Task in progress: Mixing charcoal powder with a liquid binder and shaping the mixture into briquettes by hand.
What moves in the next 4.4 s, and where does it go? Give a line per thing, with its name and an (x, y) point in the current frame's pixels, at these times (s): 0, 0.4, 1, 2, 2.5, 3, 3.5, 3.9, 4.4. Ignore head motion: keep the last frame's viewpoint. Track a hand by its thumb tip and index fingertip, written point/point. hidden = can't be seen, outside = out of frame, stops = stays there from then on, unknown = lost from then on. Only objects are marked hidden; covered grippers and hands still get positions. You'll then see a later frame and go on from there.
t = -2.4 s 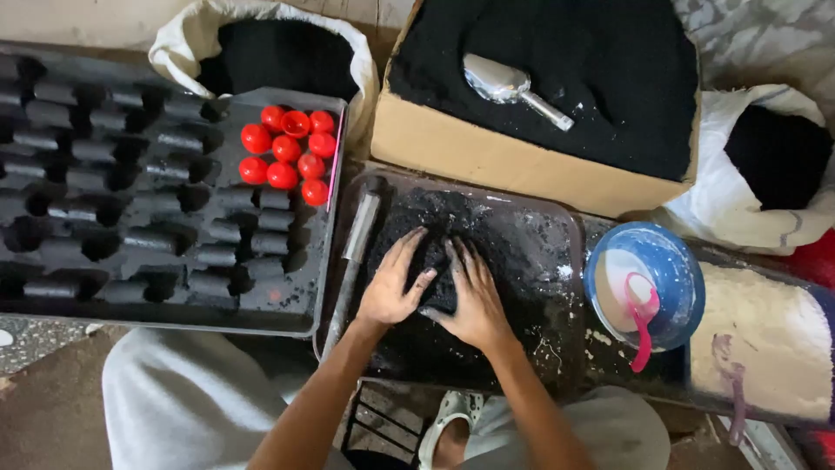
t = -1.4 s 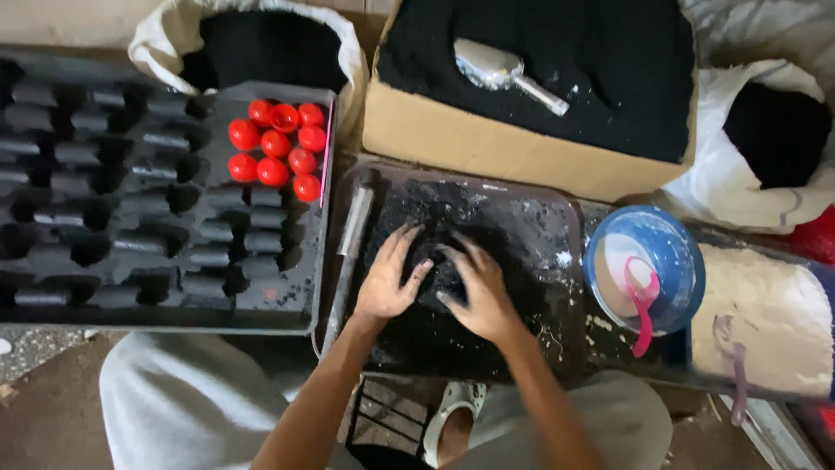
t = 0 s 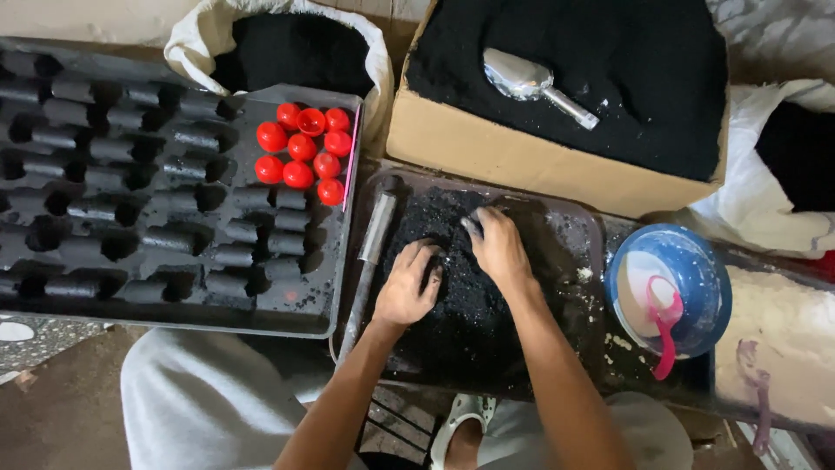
blue plastic bowl: (668, 291) (668, 291) (668, 291) (668, 291) (668, 291) (668, 291) (668, 291) (668, 285) (546, 204)
pink plastic spoon: (665, 321) (665, 321) (665, 321) (665, 321) (665, 321) (665, 321) (665, 321) (686, 320) (567, 237)
left hand: (439, 270)/(445, 251) (445, 266)/(443, 243) (448, 268)/(444, 243) (446, 267)/(442, 242) (446, 268)/(443, 241) (447, 269)/(445, 242) (454, 272)/(448, 245) (467, 282)/(462, 252) (490, 171)/(470, 165)
right hand: (469, 228)/(472, 222) (454, 280)/(454, 263) (458, 291)/(455, 282) (458, 295)/(455, 289) (457, 293)/(454, 290) (623, 292)/(628, 285) (659, 330)/(661, 346) (719, 355)/(714, 349) (565, 278)/(604, 261)

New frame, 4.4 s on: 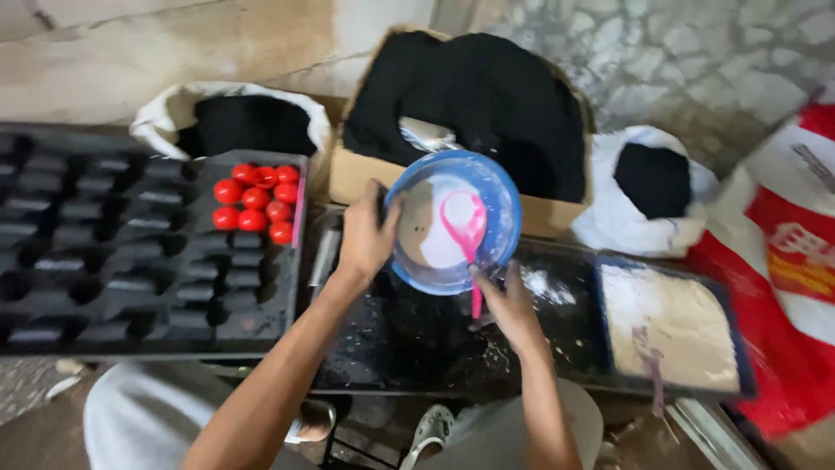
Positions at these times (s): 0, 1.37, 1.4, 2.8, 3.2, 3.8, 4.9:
blue plastic bowl: (451, 222) (434, 198) (433, 200) (440, 200) (432, 204) (434, 195) (434, 196)
pink plastic spoon: (468, 243) (474, 180) (474, 181) (435, 214) (429, 212) (472, 193) (458, 211)
left hand: (401, 198)/(388, 197) (381, 188)/(369, 193) (381, 189)/(368, 193) (395, 206)/(380, 210) (381, 198)/(371, 206) (390, 197)/(376, 218) (402, 202)/(390, 225)
right hand: (460, 266)/(496, 257) (488, 228)/(490, 212) (488, 228)/(490, 211) (454, 242)/(449, 231) (463, 248)/(454, 237) (500, 236)/(490, 216) (483, 249)/(473, 226)

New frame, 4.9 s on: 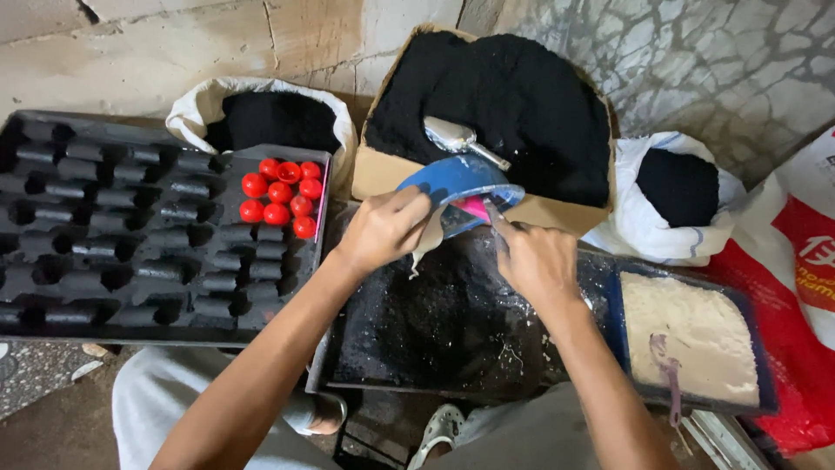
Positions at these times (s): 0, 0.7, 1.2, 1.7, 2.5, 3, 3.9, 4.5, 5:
blue plastic bowl: (457, 195) (464, 197) (464, 200) (469, 197) (469, 193) (474, 193) (484, 199) (489, 188) (483, 185)
pink plastic spoon: (479, 210) (480, 219) (478, 226) (477, 229) (473, 231) (472, 232) (481, 240) (515, 223) (489, 228)
left hand: (427, 199)/(413, 222) (441, 208)/(430, 227) (442, 210)/(433, 229) (445, 213)/(437, 230) (446, 213)/(429, 233) (444, 207)/(426, 233) (436, 210)/(417, 231) (447, 210)/(431, 234) (447, 208)/(425, 237)
right hand: (503, 250)/(493, 226) (501, 248)/(494, 235) (490, 252)/(484, 240) (488, 252)/(485, 242) (476, 253)/(477, 238) (481, 255)/(478, 243) (493, 258)/(490, 252) (525, 250)/(522, 229) (494, 245)/(497, 252)

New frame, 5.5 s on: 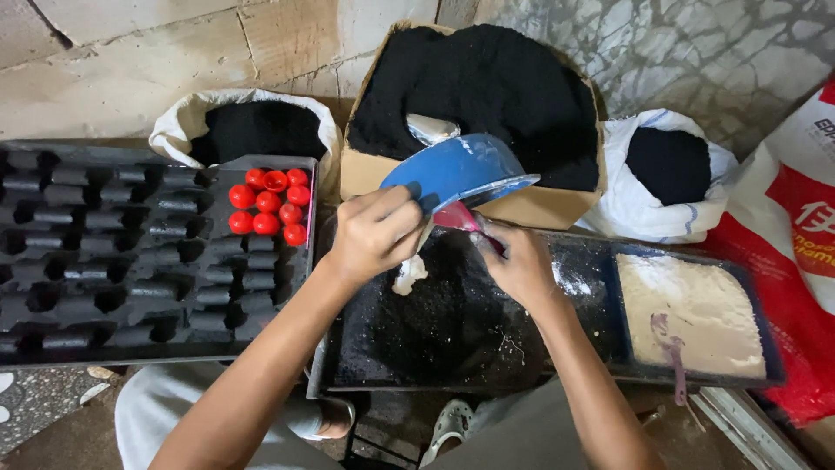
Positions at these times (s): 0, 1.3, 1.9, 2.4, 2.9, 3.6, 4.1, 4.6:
left hand: (423, 199)/(407, 232) (403, 192)/(384, 222) (411, 194)/(389, 224) (406, 193)/(384, 222) stops
right hand: (475, 241)/(473, 241) (481, 235)/(470, 229) (497, 257)/(490, 249) (506, 269)/(497, 262) (504, 266)/(496, 256) (496, 259)/(484, 245) (499, 258)/(491, 251) (501, 259)/(493, 250)

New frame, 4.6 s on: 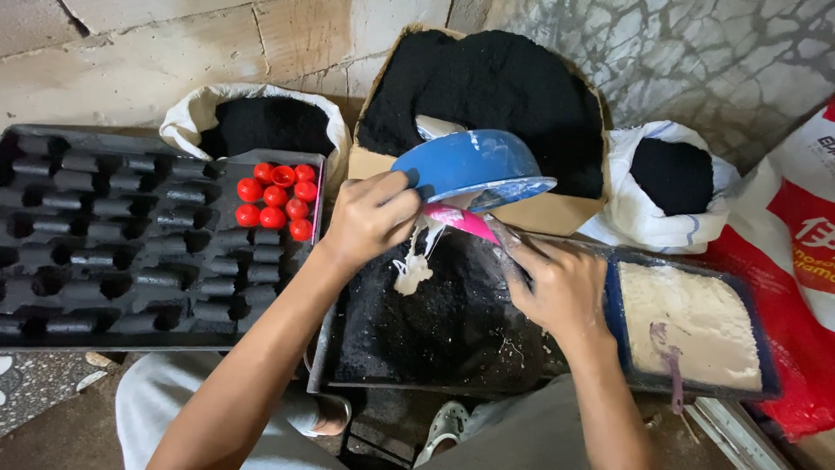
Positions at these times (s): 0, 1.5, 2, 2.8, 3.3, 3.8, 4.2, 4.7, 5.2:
pink plastic spoon: (470, 225) (480, 221) (483, 220) (506, 222) (489, 232) (483, 236) (476, 237) (467, 237) (460, 238)
left hand: (418, 191)/(398, 219) (423, 191)/(402, 218) (422, 189)/(404, 217) (431, 199)/(415, 225) (430, 201)/(417, 225) (433, 200)/(423, 224) (429, 193)/(418, 225) stops
right hand: (510, 261)/(503, 251) (517, 255)/(513, 247) (519, 259)/(516, 250) (511, 264)/(517, 251) (493, 267)/(496, 264) (486, 265)/(489, 268) (476, 266)/(480, 267) (469, 269)/(473, 273) (461, 270)/(464, 278)

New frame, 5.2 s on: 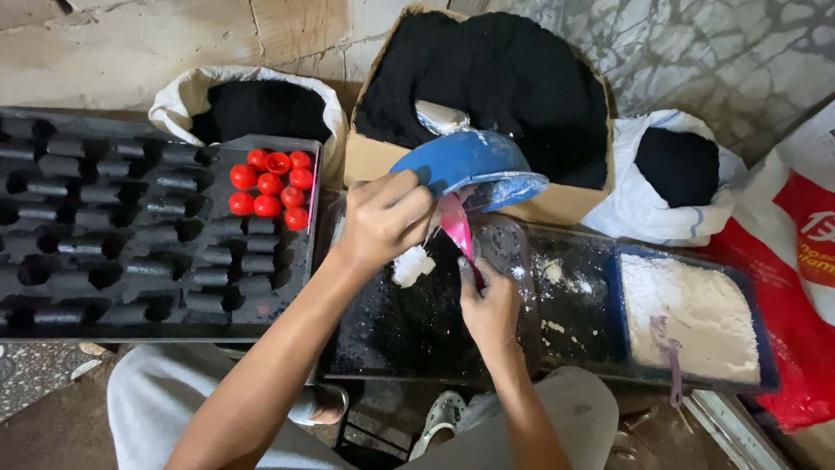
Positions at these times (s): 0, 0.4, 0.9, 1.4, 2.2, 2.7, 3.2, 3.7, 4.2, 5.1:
blue plastic bowl: (466, 171) (469, 167) (470, 164) (470, 162) (477, 146) (484, 157) (488, 154) (474, 155) (458, 161) (448, 167)
pink plastic spoon: (459, 231) (455, 233) (448, 236) (445, 240) (497, 226) (491, 228) (473, 231) (455, 233) (449, 256) (470, 250)
left hand: (424, 183)/(415, 220) (423, 179)/(414, 217) (421, 176)/(412, 214) (423, 177)/(409, 212) (412, 164)/(399, 197) (427, 177)/(415, 214) (432, 174)/(415, 210) (422, 171)/(409, 202) (412, 180)/(397, 210) (397, 185)/(391, 217)
right hand: (460, 264)/(462, 272) (453, 263)/(455, 271) (447, 263)/(449, 273) (447, 270)/(443, 276) (499, 265)/(493, 268) (495, 268)/(491, 278) (476, 264)/(473, 274) (464, 263)/(466, 270) (461, 285)/(463, 290) (485, 282)/(489, 290)

